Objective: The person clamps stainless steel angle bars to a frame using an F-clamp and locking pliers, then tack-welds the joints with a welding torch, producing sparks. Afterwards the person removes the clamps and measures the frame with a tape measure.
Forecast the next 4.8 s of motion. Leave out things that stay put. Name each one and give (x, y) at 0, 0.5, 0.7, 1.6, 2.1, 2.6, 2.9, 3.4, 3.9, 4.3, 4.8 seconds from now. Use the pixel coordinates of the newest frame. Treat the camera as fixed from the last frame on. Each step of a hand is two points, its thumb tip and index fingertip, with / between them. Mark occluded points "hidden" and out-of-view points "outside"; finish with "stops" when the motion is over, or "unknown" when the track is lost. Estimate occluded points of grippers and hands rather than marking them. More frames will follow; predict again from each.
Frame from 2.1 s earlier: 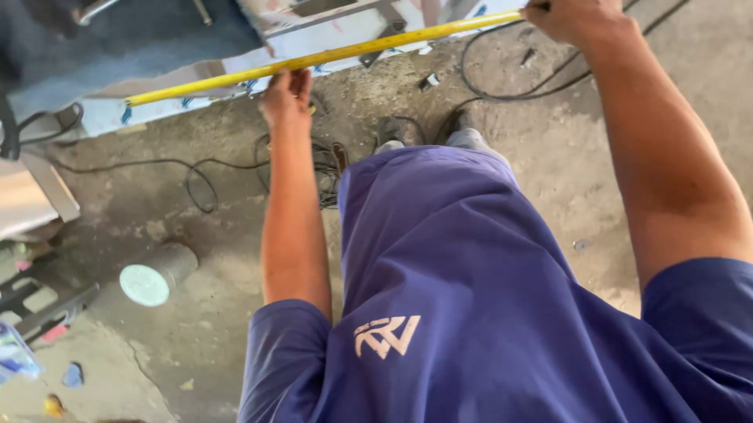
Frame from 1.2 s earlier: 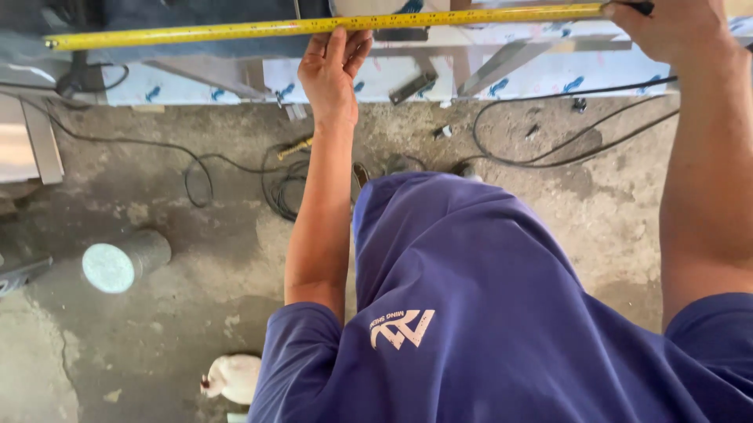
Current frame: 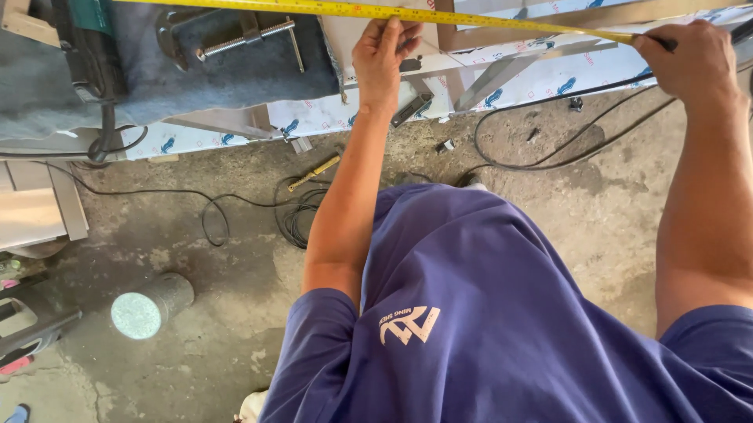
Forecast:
yellow tape measure: (394, 13) (389, 79) (400, 110) (418, 105) (419, 123) (423, 145) (442, 174) (446, 206) (449, 222) (453, 228) (445, 229)
left hand: (393, 22)/(404, 16) (482, 93)/(494, 90) (480, 110)/(489, 109) (340, 135)/(345, 129) (354, 172)/(357, 166) (349, 167)/(352, 164) (375, 158)/(377, 157) (384, 176)/(385, 173) (383, 194)/(383, 192) (392, 196)/(393, 195) (392, 196)/(395, 197)
right hand: (648, 47)/(653, 41) (529, 92)/(531, 85) (512, 106)/(516, 98) (497, 91)/(506, 86) (493, 85)/(500, 82) (500, 137)/(506, 137) (514, 194)/(518, 194) (511, 243)/(513, 241) (512, 252)/(514, 252) (512, 261)/(512, 262) (510, 269)/(508, 268)

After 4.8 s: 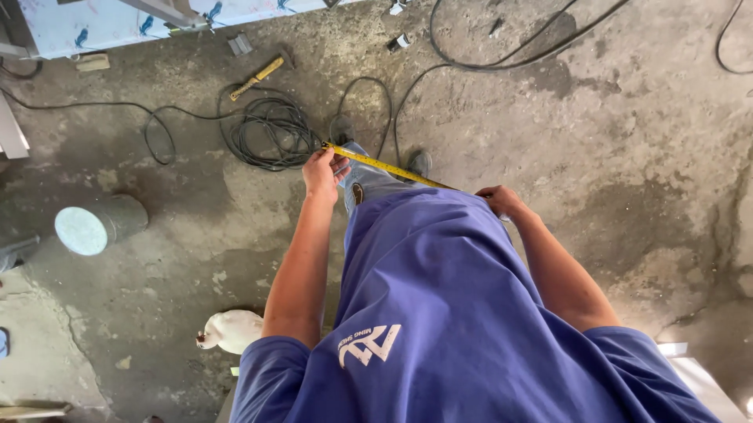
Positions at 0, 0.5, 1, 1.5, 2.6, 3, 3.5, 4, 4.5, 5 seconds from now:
yellow tape measure: (398, 170) (395, 170) (391, 177) (390, 178) (371, 191) (376, 188) (395, 189) (393, 179) (389, 179) (394, 182)
left hand: (329, 148)/(333, 149) (336, 152)/(340, 152) (328, 160)/(331, 160) (328, 157)/(331, 158) (307, 165)/(312, 169) (322, 159)/(332, 160) (329, 164)/(339, 166) (330, 163)/(339, 165) (333, 160)/(341, 164) (337, 163)/(345, 166)
right hand: (475, 200)/(476, 198) (481, 204)/(480, 200) (475, 206)/(474, 199) (468, 209)/(467, 206) (446, 225)/(445, 222) (449, 231)/(447, 226) (479, 220)/(476, 215) (491, 205)/(489, 199) (485, 215)/(484, 210) (493, 218)/(490, 214)

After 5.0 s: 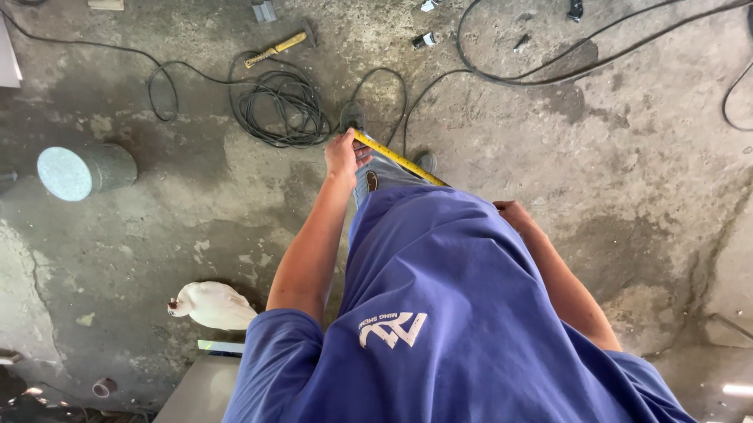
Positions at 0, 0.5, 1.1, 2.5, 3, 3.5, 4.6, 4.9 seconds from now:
yellow tape measure: (402, 161) (401, 166) (403, 170) (402, 168) (413, 173) (371, 158) (581, 259) (675, 188)
left hand: (351, 129)/(358, 135) (344, 134)/(351, 138) (345, 135)/(351, 140) (346, 133)/(350, 138) (338, 130)/(345, 133) (289, 119)/(299, 122) (519, 99)/(514, 95) (623, 156)/(605, 152)
right hand: (489, 213)/(486, 209) (484, 210)/(484, 206) (481, 214)/(480, 209) (478, 217)/(478, 212) (471, 210)/(475, 210) (438, 193)/(445, 195) (557, 347)/(550, 349) (620, 271)/(617, 264)

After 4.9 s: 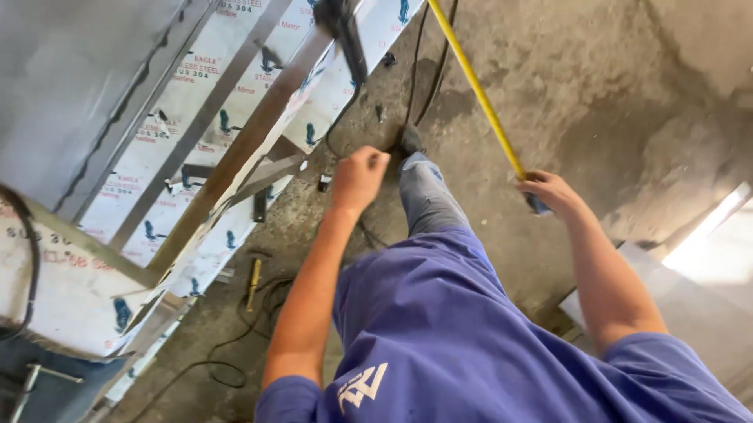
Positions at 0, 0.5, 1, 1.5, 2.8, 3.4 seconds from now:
yellow tape measure: (482, 100) (407, 17) outside outside outside outside
left hand: (385, 153)/(380, 157) (468, 95)/(472, 103) (482, 27)/(481, 31) (393, 130)/(386, 126) (404, 144)/(402, 145) (413, 147)/(414, 148)
right hand: (519, 185)/(518, 178) (488, 115)/(492, 108) (588, 77)/(582, 69) outside outside outside

